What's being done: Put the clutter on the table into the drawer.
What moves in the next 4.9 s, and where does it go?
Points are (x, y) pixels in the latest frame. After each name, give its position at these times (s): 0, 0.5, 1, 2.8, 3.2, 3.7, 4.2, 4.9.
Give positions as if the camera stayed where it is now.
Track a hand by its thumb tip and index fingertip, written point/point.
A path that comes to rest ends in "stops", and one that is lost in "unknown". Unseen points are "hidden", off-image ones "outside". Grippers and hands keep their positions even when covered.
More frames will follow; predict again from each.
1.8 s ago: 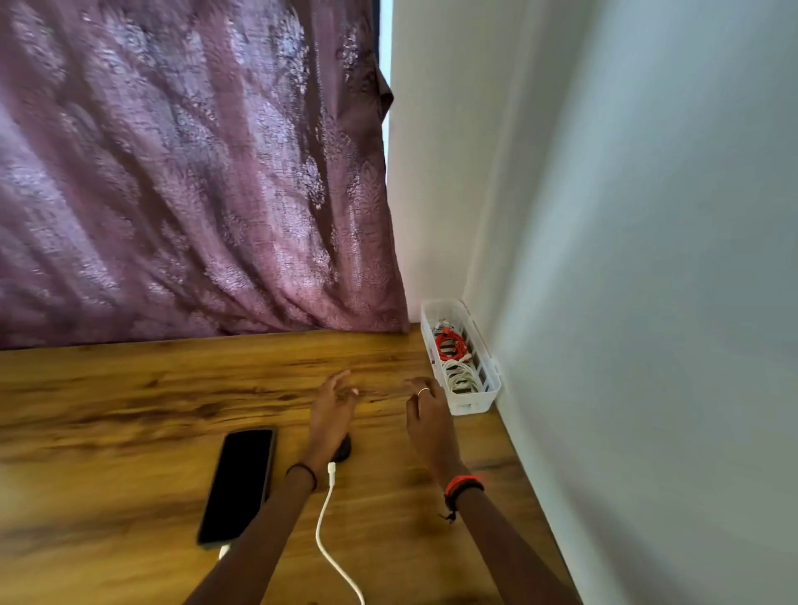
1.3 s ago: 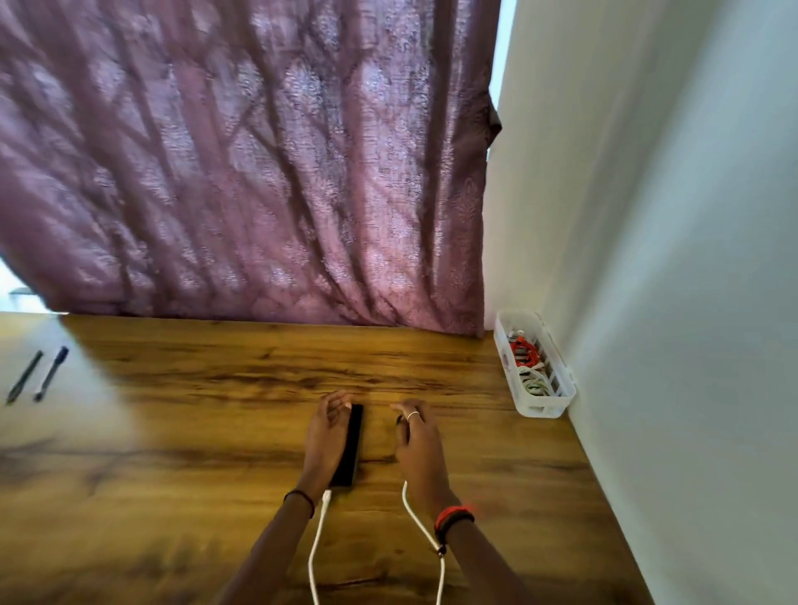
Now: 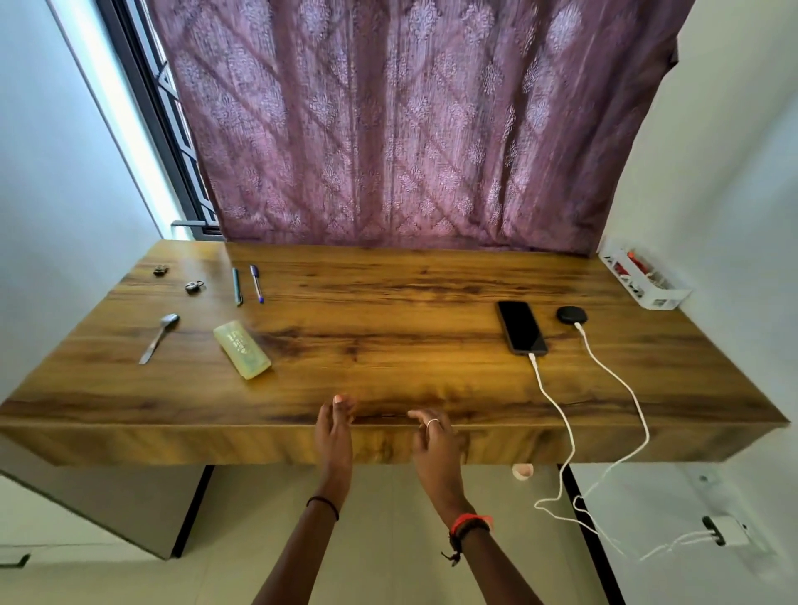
wooden desk drawer: (256, 445) (256, 445) (256, 445) (261, 455) (239, 478) (197, 470) (218, 470) (216, 495)
left hand: (339, 399)/(352, 396) (272, 471)/(294, 470) (189, 461)/(205, 470) (200, 464)/(184, 472) (158, 494)/(178, 473) (191, 512)/(186, 541) (200, 445)/(204, 456) (189, 497)/(189, 510)
right hand: (421, 429)/(409, 411) (362, 462)/(355, 463) (330, 464)/(314, 470) (361, 459)/(336, 445) (356, 493)/(332, 486) (293, 461)/(291, 464) (279, 438)/(286, 445) (282, 488)/(289, 498)

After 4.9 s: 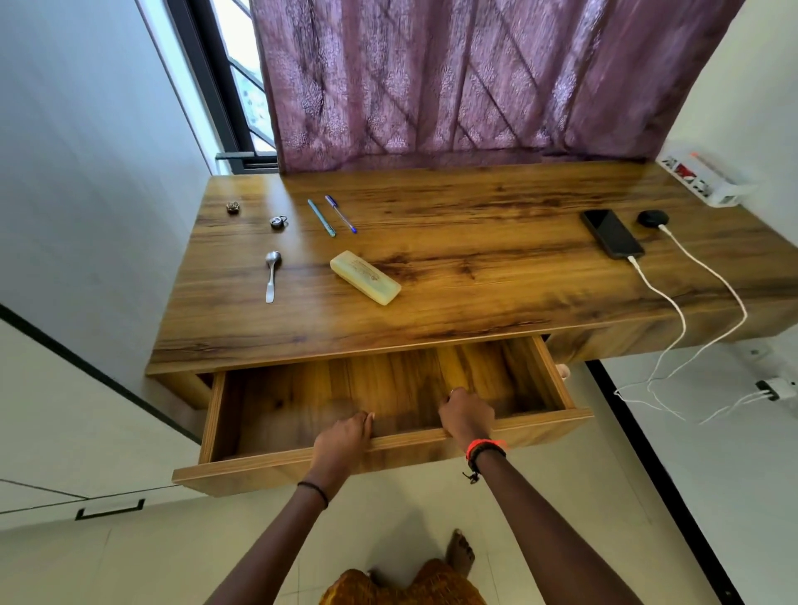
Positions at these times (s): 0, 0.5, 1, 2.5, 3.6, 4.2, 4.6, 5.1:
wooden desk drawer: (384, 412) (390, 430) (395, 424) (414, 429) stops
pale yellow plastic case: (365, 277) (365, 277) (365, 277) (362, 310) (313, 411) stops
metal spoon: (272, 276) (272, 276) (272, 276) (272, 276) (272, 276) (275, 271) (279, 282) (305, 301)
light teal pen: (322, 217) (322, 217) (322, 217) (322, 217) (322, 217) (322, 217) (318, 213) (352, 249)
left hand: (370, 414)/(366, 427) (376, 454)/(375, 471) (380, 454)/(381, 465) (234, 302)/(226, 296) (230, 292)/(228, 287) (272, 266)/(268, 278) (277, 265)/(274, 277) (298, 287)/(298, 294)
right hand: (445, 398)/(449, 406) (454, 431)/(461, 439) (461, 433)/(457, 434) (353, 325)/(386, 317) (303, 423)/(333, 411) (341, 230)/(337, 234) (322, 219)/(329, 219) (334, 260)/(343, 257)

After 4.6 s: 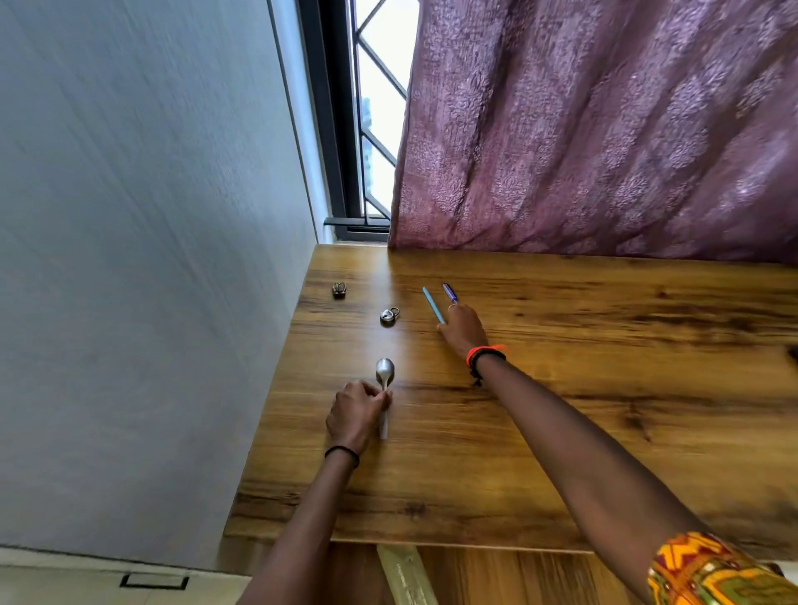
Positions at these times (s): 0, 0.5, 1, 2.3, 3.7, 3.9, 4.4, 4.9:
metal spoon: (384, 397) (415, 433) outside (472, 586) (471, 574) stops
light teal pen: (435, 308) (480, 371) (556, 525) (519, 598) (521, 582) stops
clear pen with blue cap: (453, 297) (453, 297) (453, 297) (453, 297) (458, 307) (458, 307) (481, 336) (548, 441)
round steel cooker whistle with ring: (389, 317) (389, 317) (389, 317) (389, 317) (391, 316) (389, 317) (392, 350) (471, 453)
left hand: (391, 387)/(383, 398) (419, 431)/(416, 437) outside (468, 588)/outside (390, 319)/(387, 309) (387, 322)/(384, 314) (393, 360)/(384, 346) (478, 470)/(465, 445)
right hand: (442, 322)/(449, 320) (459, 387)/(474, 388) (542, 547)/(543, 543) outside/(538, 600) (463, 319)/(475, 319) (468, 317)/(473, 318) (479, 360)/(489, 358) (532, 477)/(553, 479)

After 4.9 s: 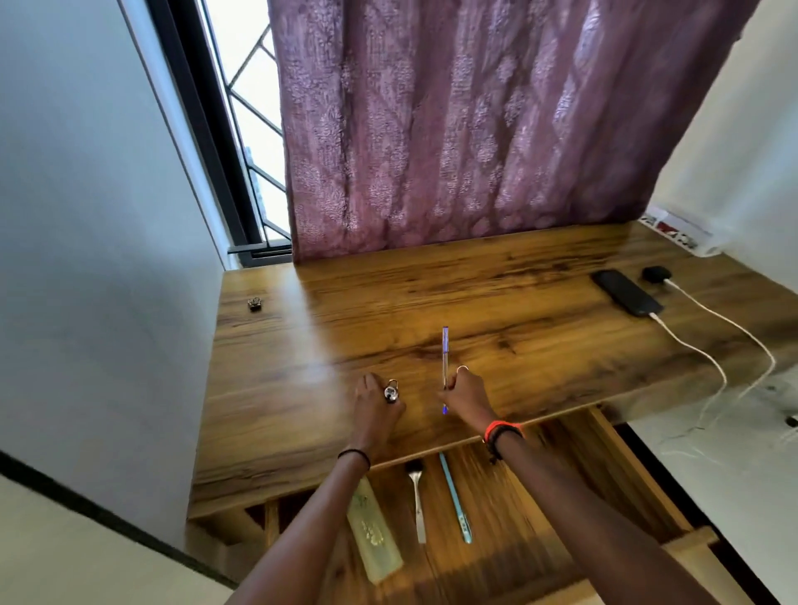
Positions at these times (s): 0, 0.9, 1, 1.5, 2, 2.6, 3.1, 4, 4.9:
clear pen with blue cap: (445, 369) (549, 464) (553, 466) (533, 479) (529, 475) (526, 467) stops
round steel cooker whistle with ring: (390, 393) (483, 477) (480, 474) (482, 468) (489, 464) stops
small black hair clip: (254, 304) (254, 304) (254, 304) (254, 304) (254, 304) (254, 304) (257, 300) (316, 316) (567, 479)
left hand: (398, 402)/(384, 388) (485, 478)/(473, 459) (479, 475)/(468, 456) (488, 472)/(469, 460) (492, 465)/(484, 459) (281, 315)/(279, 314) (259, 307)/(249, 293) (318, 328)/(310, 321) (534, 489)/(524, 468)
right hand: (439, 396)/(450, 388) (550, 486)/(558, 478) (557, 490)/(562, 483) (543, 502)/(541, 496) (520, 482)/(526, 479) (415, 383)/(418, 366) (395, 367)/(403, 358) (399, 369)/(401, 351) (567, 422)/(557, 422)

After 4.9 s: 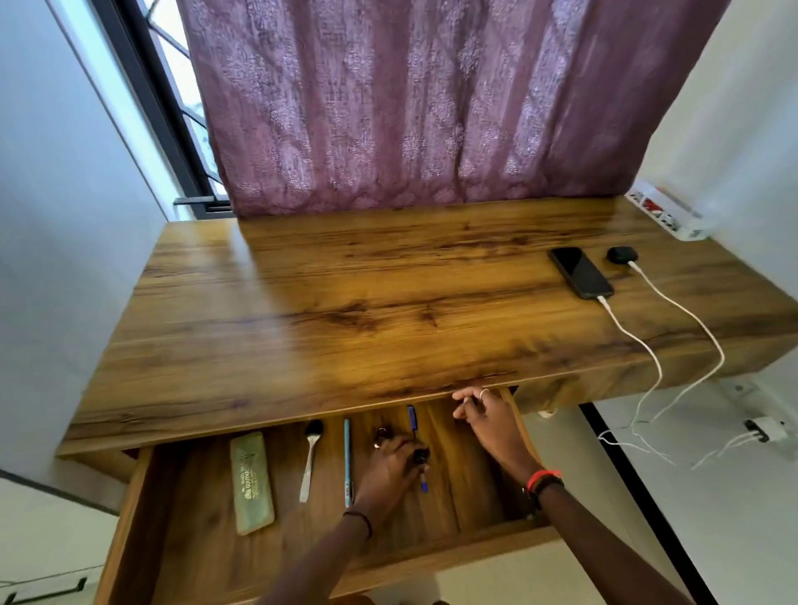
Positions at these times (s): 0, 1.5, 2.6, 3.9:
wooden desk drawer: (330, 499) (330, 499) (343, 470) (340, 425)
small black hair clip: (420, 455) (458, 592) (458, 592) hidden
left hand: (424, 463)/(423, 443) (371, 549)/(373, 541) (341, 506)/(326, 513) (264, 436)/(288, 437)
right hand: (465, 400)/(452, 400) (381, 578)/(388, 556) (409, 495)/(411, 503) (440, 431)/(435, 407)

